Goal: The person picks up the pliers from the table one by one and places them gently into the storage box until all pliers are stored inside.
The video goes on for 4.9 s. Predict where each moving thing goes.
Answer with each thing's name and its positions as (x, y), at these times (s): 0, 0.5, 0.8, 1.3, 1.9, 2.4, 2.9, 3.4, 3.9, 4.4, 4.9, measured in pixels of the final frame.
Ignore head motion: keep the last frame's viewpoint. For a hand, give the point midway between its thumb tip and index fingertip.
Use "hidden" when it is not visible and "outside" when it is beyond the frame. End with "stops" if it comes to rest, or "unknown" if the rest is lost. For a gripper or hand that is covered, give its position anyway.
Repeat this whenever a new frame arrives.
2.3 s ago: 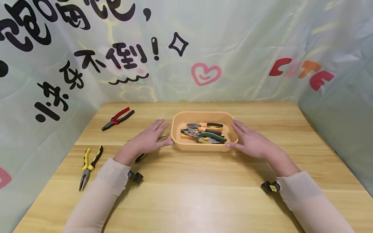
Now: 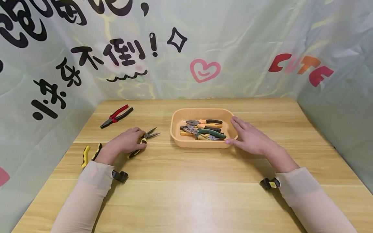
yellow and black needle-nose pliers with open jaws: (142, 140) (140, 140) (140, 141) (139, 140) (141, 137) (144, 134) (146, 131) (150, 129) (159, 124) (174, 121) (184, 119)
left hand: (149, 139) (145, 140) (144, 141) (143, 141) (145, 139) (148, 135) (150, 132) (153, 131) (162, 125) (175, 122) (185, 120)

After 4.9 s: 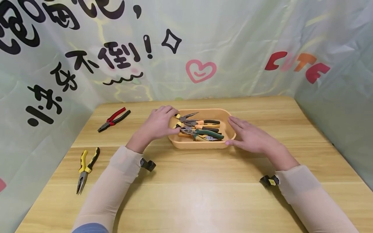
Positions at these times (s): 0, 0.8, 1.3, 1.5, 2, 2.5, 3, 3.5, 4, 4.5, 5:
yellow and black needle-nose pliers with open jaws: (180, 120) (188, 118) (193, 118) (193, 119) (195, 121) (199, 124) (202, 125) (200, 125) stops
left hand: (182, 121) (191, 118) (196, 119) (197, 120) (199, 122) (204, 124) (208, 126) (208, 126) (205, 127) (201, 130) (195, 129)

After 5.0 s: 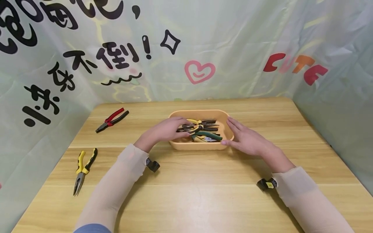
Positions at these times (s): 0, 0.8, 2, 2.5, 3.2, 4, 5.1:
yellow and black long-nose pliers: (83, 171) (83, 171) (83, 171) (83, 171) (83, 171) (84, 171) (97, 156)
left hand: (193, 129) (176, 132) (151, 139) (139, 141) (116, 144) (97, 150) (101, 155)

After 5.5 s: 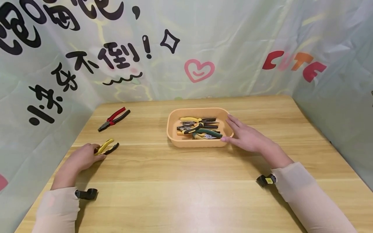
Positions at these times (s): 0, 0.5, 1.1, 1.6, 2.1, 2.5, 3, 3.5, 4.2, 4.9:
yellow and black long-nose pliers: (103, 151) (107, 149) (109, 145) (111, 143) (118, 135) (124, 130) (133, 125) (143, 120) (161, 115) (175, 117)
left hand: (105, 156) (110, 150) (113, 145) (116, 143) (121, 134) (128, 130) (137, 124) (147, 120) (166, 115) (180, 117)

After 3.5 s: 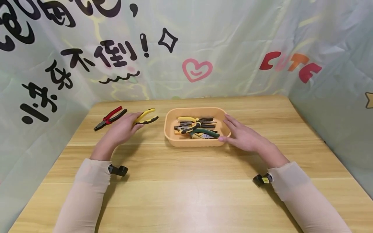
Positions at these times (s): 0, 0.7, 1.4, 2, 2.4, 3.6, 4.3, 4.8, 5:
yellow and black long-nose pliers: (140, 120) (159, 115) (172, 117) (185, 121) (193, 125) (200, 133) (197, 134) stops
left hand: (145, 119) (164, 115) (178, 116) (190, 121) (197, 126) (201, 134) (198, 130) (198, 135) (198, 135)

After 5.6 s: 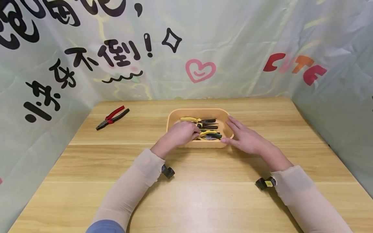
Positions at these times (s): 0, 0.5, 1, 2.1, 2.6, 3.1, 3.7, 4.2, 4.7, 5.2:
left hand: (203, 137) (208, 132) (204, 128) (178, 121) (166, 116) (153, 113) (138, 113) (128, 115) (121, 115) (119, 114)

